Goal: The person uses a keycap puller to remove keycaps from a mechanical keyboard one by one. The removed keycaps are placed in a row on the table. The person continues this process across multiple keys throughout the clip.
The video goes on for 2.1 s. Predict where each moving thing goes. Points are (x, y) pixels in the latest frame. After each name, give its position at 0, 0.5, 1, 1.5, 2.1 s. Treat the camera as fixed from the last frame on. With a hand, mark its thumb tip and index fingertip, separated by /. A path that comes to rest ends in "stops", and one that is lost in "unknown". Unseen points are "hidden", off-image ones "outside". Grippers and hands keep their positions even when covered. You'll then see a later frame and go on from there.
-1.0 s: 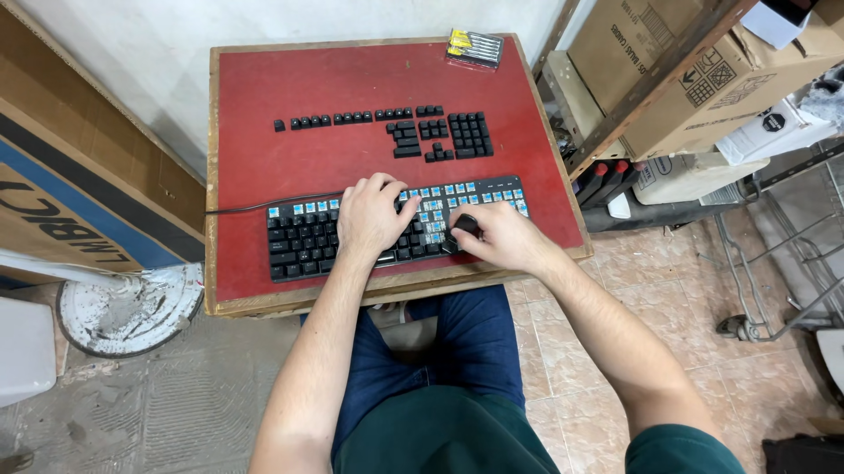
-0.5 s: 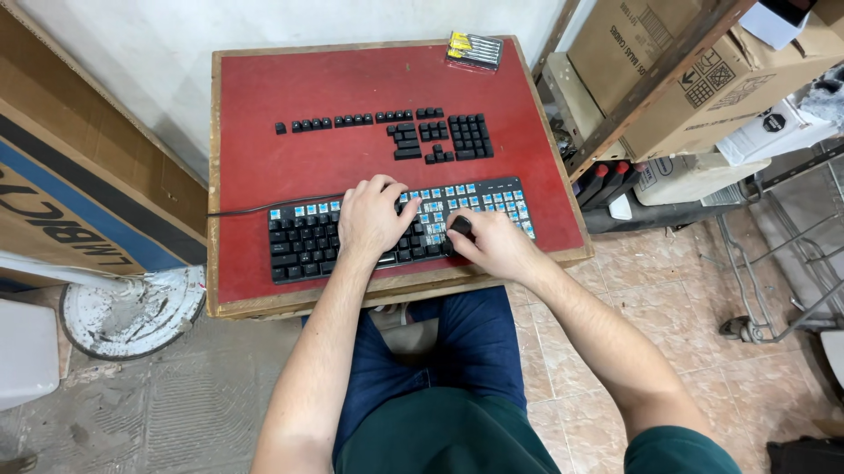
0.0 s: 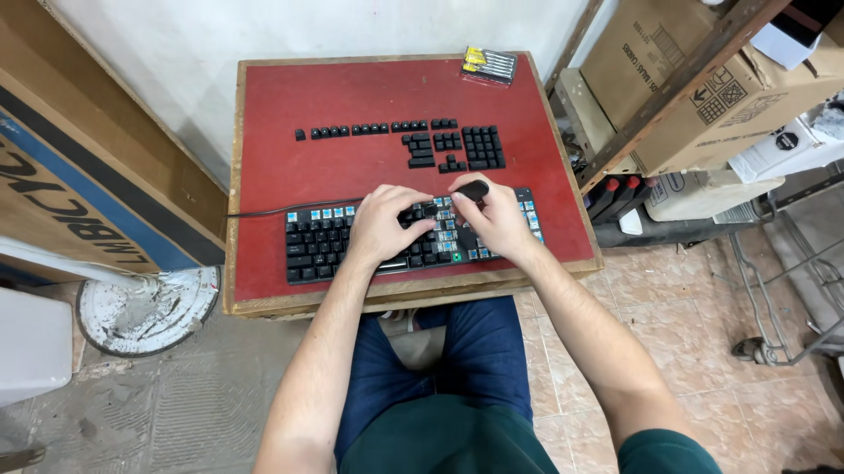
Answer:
black keycap puller: (471, 191) (480, 183) (433, 188) (435, 186) (465, 201)
black keycap: (437, 225) (419, 201) hidden hidden (415, 204)
left hand: (434, 226)/(430, 200) (419, 212)/(419, 200) stops
right hand: (456, 193)/(448, 190) (467, 180)/(460, 183) (417, 197)/(431, 202) (425, 198)/(438, 201) (457, 208)/(469, 202)

